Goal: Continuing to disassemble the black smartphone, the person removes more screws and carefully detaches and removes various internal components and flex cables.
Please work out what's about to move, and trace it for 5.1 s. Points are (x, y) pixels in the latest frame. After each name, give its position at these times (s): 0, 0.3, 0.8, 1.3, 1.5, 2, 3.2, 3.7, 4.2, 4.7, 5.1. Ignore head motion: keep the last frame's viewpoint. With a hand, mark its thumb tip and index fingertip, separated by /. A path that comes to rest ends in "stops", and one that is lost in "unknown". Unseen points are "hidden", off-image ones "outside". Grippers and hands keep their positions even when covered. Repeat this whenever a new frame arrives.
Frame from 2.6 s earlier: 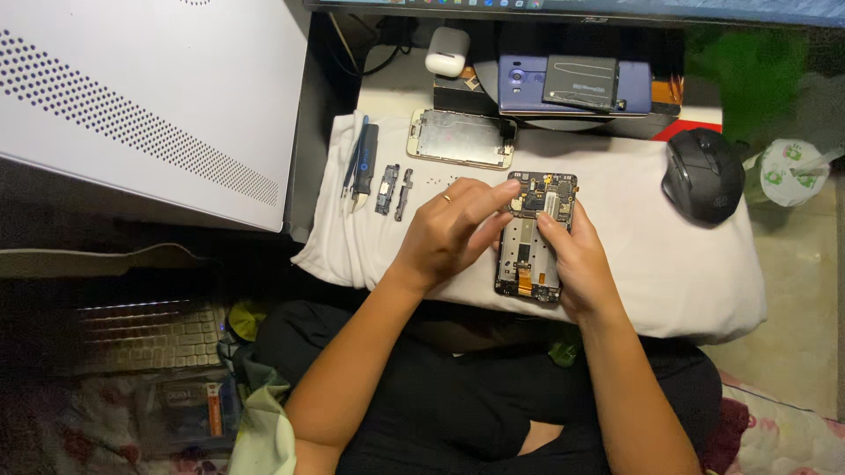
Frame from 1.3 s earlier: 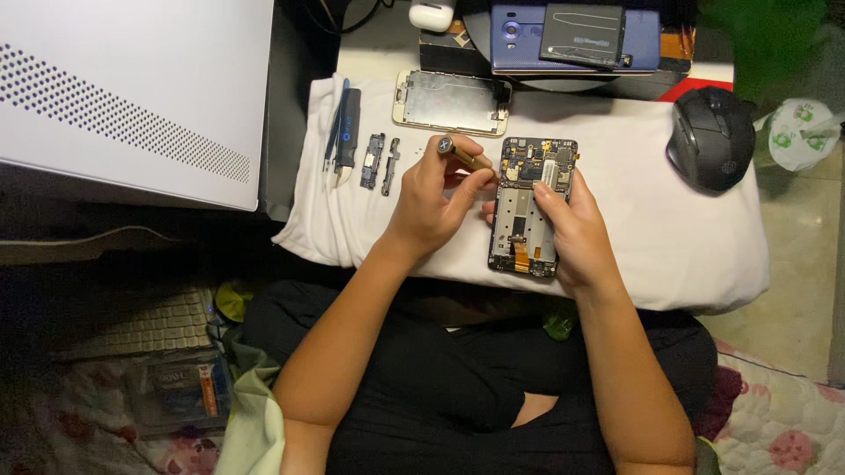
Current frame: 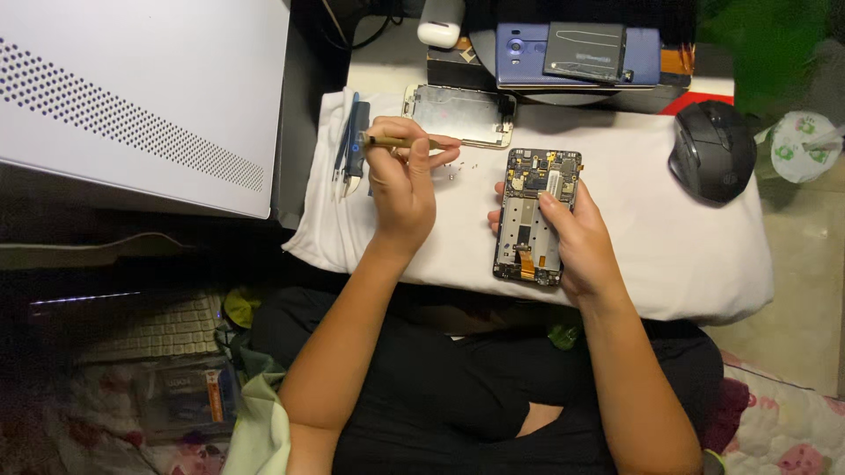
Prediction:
gold precision screwdriver: (420, 142) (444, 157) (482, 170) (487, 171) stops
left hand: (416, 145)/(411, 146) (455, 167)/(455, 160) (497, 189)/(497, 181) (495, 188)/(491, 190) (499, 189)/(486, 195) stops

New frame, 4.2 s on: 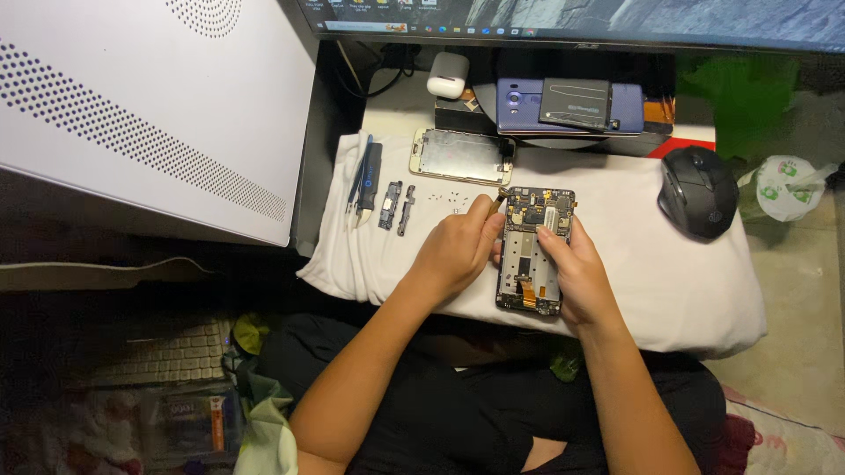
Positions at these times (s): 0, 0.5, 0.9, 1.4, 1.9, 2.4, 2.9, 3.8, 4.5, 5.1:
gold precision screwdriver: (494, 208) (493, 208) (493, 209) (493, 209) (494, 210) (493, 210) (494, 208) (493, 204) (502, 227) (514, 232)
left hand: (505, 224)/(494, 234) (504, 224)/(491, 233) (504, 223)/(493, 233) (506, 224)/(495, 234) (504, 224)/(493, 234) (509, 226)/(494, 233) (504, 224)/(493, 233) (498, 223)/(491, 232) (505, 239)/(504, 220) (502, 240)/(499, 237)
right hand: (539, 236)/(534, 216) (537, 237)/(531, 216) (540, 236)/(535, 213) (538, 238)/(535, 211) (535, 238)/(531, 213) (541, 236)/(536, 213) (537, 237)/(532, 213) (538, 237)/(533, 211) (548, 239)/(532, 232) (559, 225)/(543, 220)

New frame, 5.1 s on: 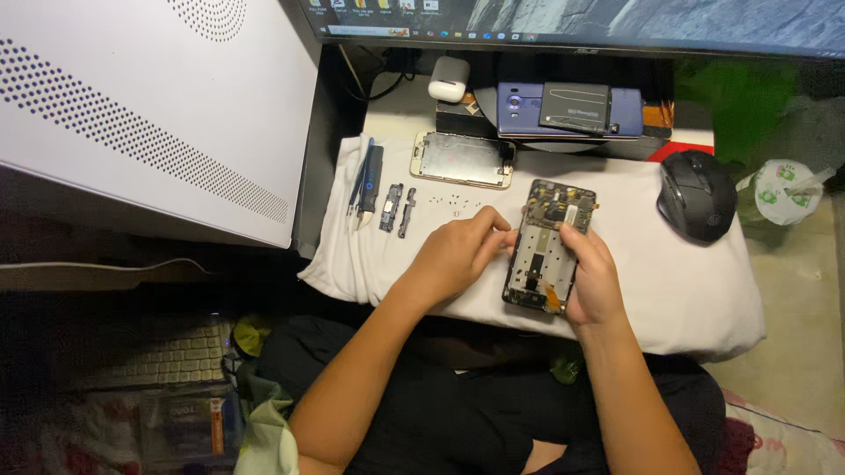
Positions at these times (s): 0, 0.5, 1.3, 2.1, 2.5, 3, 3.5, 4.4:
left hand: (503, 242)/(500, 238) (504, 240)/(489, 247) (494, 222)/(484, 248) (488, 221)/(485, 239) (494, 228)/(486, 236) (494, 230)/(488, 237) stops

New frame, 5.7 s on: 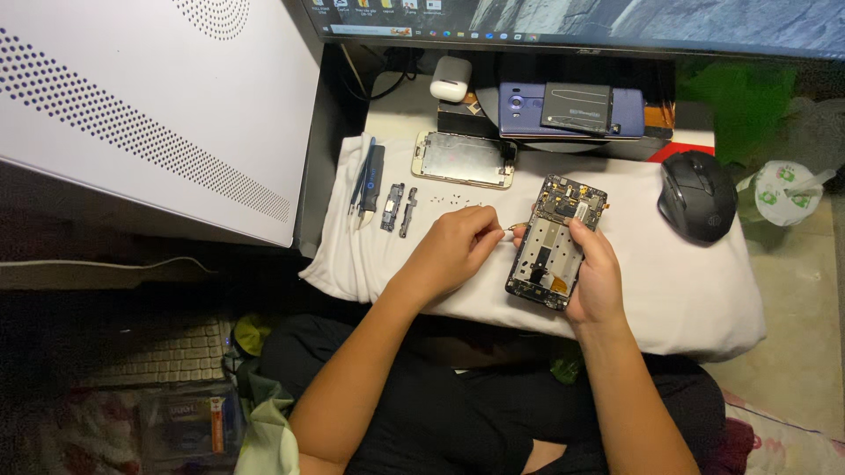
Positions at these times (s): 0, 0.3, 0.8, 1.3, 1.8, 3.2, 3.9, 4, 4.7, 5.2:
left hand: (499, 240)/(491, 247) (502, 241)/(494, 243) (500, 236)/(491, 245) (502, 234)/(497, 242) (500, 234)/(498, 243) (500, 236)/(497, 242) (505, 233)/(501, 241) (505, 231)/(499, 244) (509, 241)/(509, 238) (508, 247)/(509, 239)

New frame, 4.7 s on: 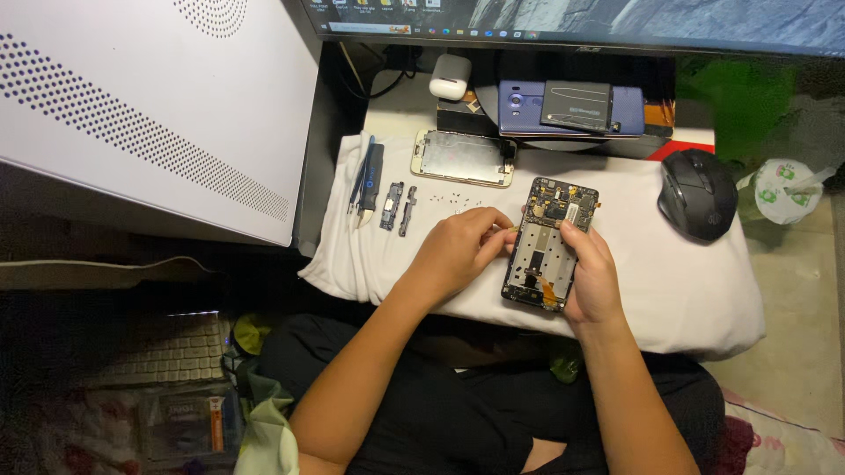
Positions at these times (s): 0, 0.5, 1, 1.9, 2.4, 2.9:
gold precision screwdriver: (511, 230) (508, 231) (507, 232) (506, 232) (505, 234) (492, 191)
left hand: (508, 240)/(509, 237) (507, 245)/(508, 238) (503, 247)/(505, 238) (504, 247)/(507, 239) (506, 249)/(510, 239) (482, 215)/(485, 216)

